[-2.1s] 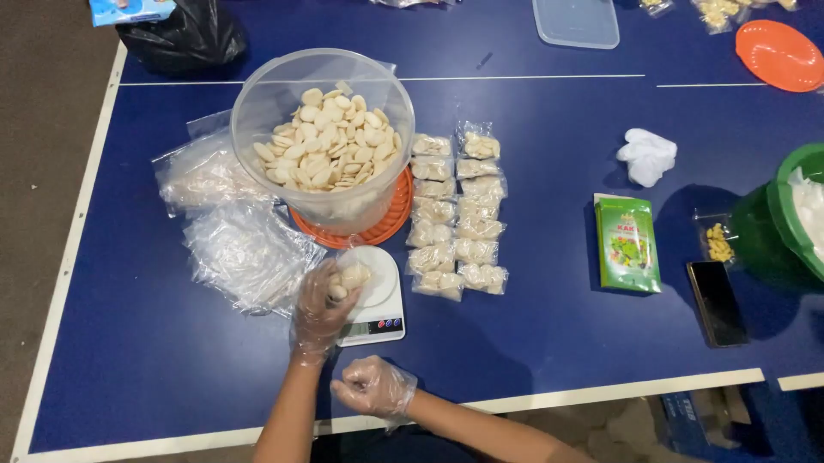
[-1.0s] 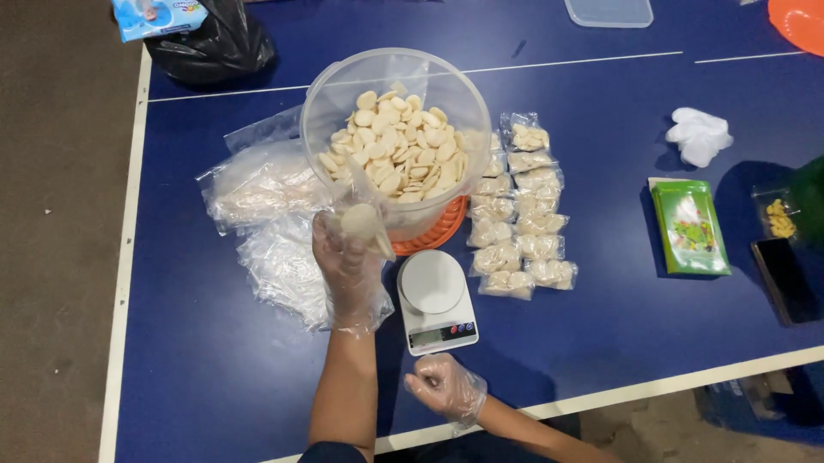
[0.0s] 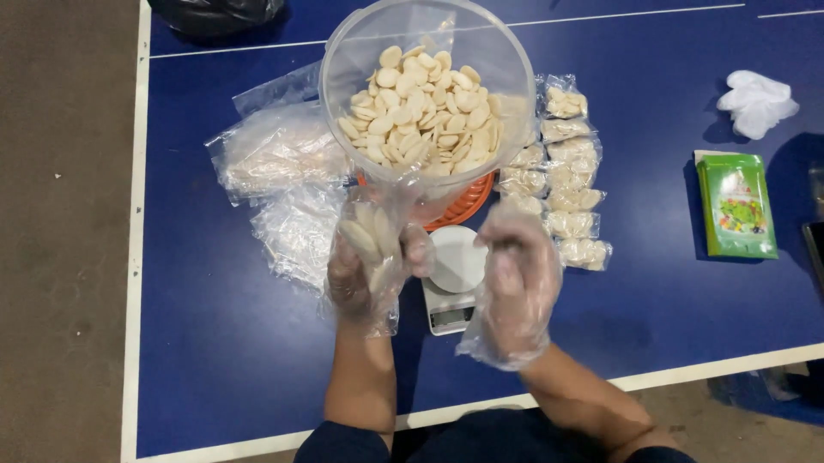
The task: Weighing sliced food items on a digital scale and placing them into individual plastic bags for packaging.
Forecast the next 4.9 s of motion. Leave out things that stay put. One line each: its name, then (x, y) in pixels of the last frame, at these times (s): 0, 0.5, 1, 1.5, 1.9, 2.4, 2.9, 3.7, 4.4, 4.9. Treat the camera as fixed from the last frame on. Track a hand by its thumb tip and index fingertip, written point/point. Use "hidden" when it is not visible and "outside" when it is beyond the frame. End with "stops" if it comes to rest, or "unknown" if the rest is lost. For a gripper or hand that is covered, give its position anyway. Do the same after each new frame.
clear plastic bag filled with pale slices: (373, 231) (399, 199) (447, 232) (447, 249) (451, 252) (431, 222) (453, 226) stops
left hand: (335, 238)/(383, 205) (396, 211)/(361, 176) (488, 263)/(463, 181) (465, 280)/(468, 207) (468, 287)/(468, 204) (457, 256)/(432, 178) (457, 234)/(446, 208) (462, 231)/(455, 218) (453, 223)/(444, 223) (447, 222)/(440, 216)
right hand: (502, 256)/(483, 234) (497, 140)/(512, 137) (436, 205)/(436, 196) (525, 251)/(472, 116) (542, 179)/(496, 86) (576, 155)/(627, 87) (444, 251)/(456, 218) (447, 238)/(450, 225) (434, 238)/(441, 223) (450, 225)/(452, 208)

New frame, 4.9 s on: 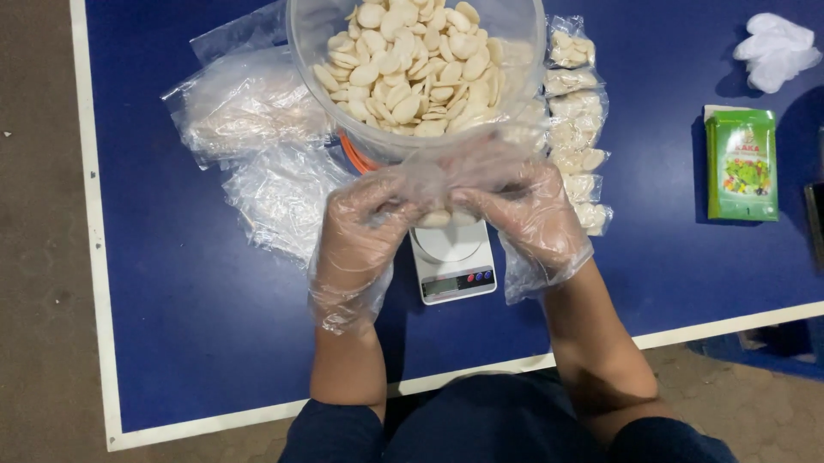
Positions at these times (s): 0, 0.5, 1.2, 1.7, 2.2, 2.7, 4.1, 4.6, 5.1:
clear plastic bag filled with pale slices: (444, 199) (443, 200) (467, 249) (458, 221) (435, 214) (431, 224) (454, 217) (467, 224) (571, 247)
left hand: (445, 193)/(437, 186) (432, 194)/(423, 188) (445, 237)/(440, 233) (467, 247)/(452, 183) (443, 232)/(423, 179) (451, 245)/(437, 194) (443, 222)/(438, 201) (456, 250)/(454, 204) (458, 244)/(461, 206)
right hand: (447, 195)/(449, 175) (479, 177)/(483, 168) (492, 219)/(471, 210) (496, 195)/(465, 175) (468, 194)/(465, 174) (485, 255)/(498, 187) (439, 241)/(433, 220) (448, 273)/(461, 201) (566, 263)/(581, 246)

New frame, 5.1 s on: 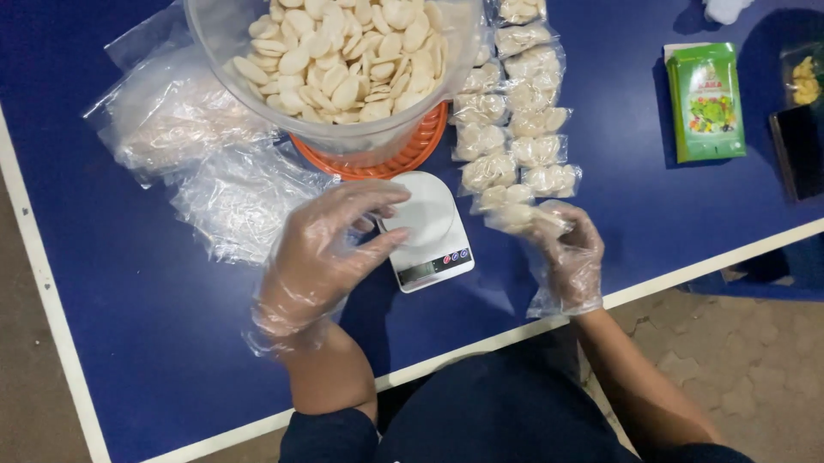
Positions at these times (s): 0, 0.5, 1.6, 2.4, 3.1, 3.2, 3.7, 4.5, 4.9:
clear plastic bag filled with pale slices: (528, 220) (563, 207) (550, 212) stops
small clear plastic bag: hidden hidden hidden (339, 158) (399, 179) (403, 182) (396, 211) (405, 297) (411, 335)
left hand: (407, 236)/(404, 196) (333, 192)/(329, 185) (11, 357)/(91, 332) (272, 223)/(238, 141) (396, 224)/(392, 219) (401, 229)/(387, 219) (409, 235)/(381, 242) (389, 216)/(395, 240) (425, 230)/(417, 255)
right hand: (533, 232)/(546, 213) (572, 208)/(579, 198) (300, 218)/(296, 223) (440, 215)/(469, 137) (463, 238)/(491, 179) (449, 243)/(468, 178) (415, 192)/(413, 176) (467, 234)/(462, 257) (445, 243)/(405, 260)

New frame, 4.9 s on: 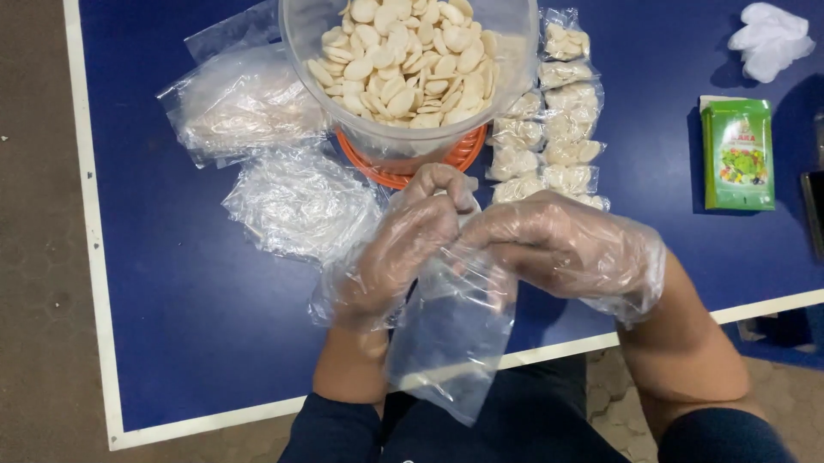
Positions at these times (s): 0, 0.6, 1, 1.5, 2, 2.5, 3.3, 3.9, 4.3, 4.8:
small clear plastic bag: (451, 322) (509, 275) (507, 243) (386, 203) (380, 199) (390, 202) stops
left hand: (479, 224)/(465, 248) (485, 366)/(567, 256) (536, 295)/(547, 206) (403, 185)/(360, 169) (390, 171)/(363, 163) (397, 180)/(368, 165) (409, 181)/(371, 163) (406, 181)/(374, 166) stops
right hand: (490, 241)/(451, 252) (641, 243)/(593, 254) (575, 251)/(528, 241) (476, 57)/(455, 17) (446, 74)/(418, 38) (464, 40)/(452, 24) unknown

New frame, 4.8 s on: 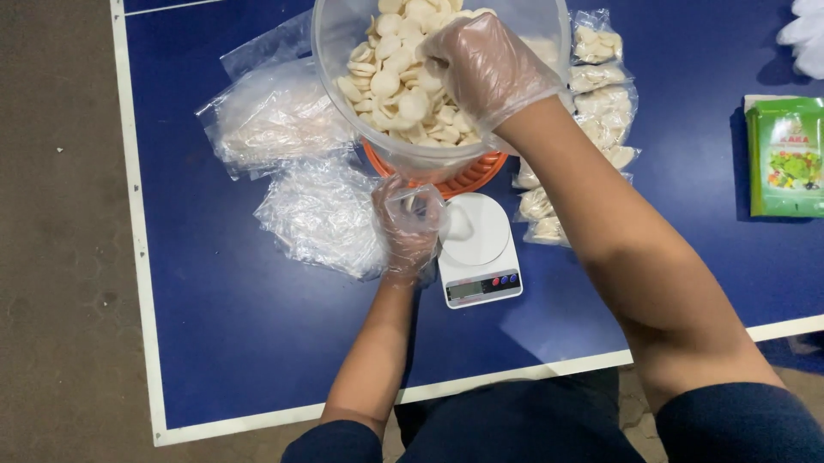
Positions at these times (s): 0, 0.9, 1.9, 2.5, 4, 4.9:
right hand: (442, 61)/(454, 78) (423, 29)/(414, 21) (405, 103)/(358, 65) (386, 72)/(423, 75) (398, 38)/(389, 14) outside/(343, 17)

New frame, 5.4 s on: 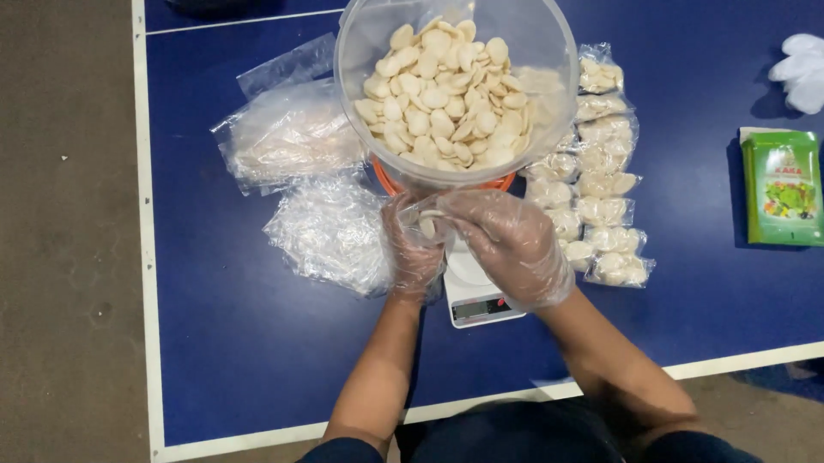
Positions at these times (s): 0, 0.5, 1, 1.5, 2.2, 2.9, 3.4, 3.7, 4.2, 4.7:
small clear plastic bag: (426, 225) (429, 224) (421, 214) (400, 211) (420, 218) stops
pale oval food slice: hidden hidden hidden hidden (455, 189) (423, 220) stops
left hand: (441, 214)/(410, 193) (439, 211)/(407, 192) (437, 209)/(405, 188) (412, 196)/(400, 188) (431, 206)/(405, 191) (445, 216)/(401, 192) (445, 215)/(403, 191) (444, 216)/(403, 190) (442, 212)/(403, 190) (450, 216)/(407, 189)
right hand: (450, 213)/(444, 205) (449, 55)/(437, 36) (443, 73)/(425, 73) (440, 32)/(414, 53) (468, 189)/(473, 184) (454, 146)/(441, 116) (447, 118)/(455, 114) (451, 118)/(467, 94) (457, 88)/(481, 79) (444, 218)/(439, 214)

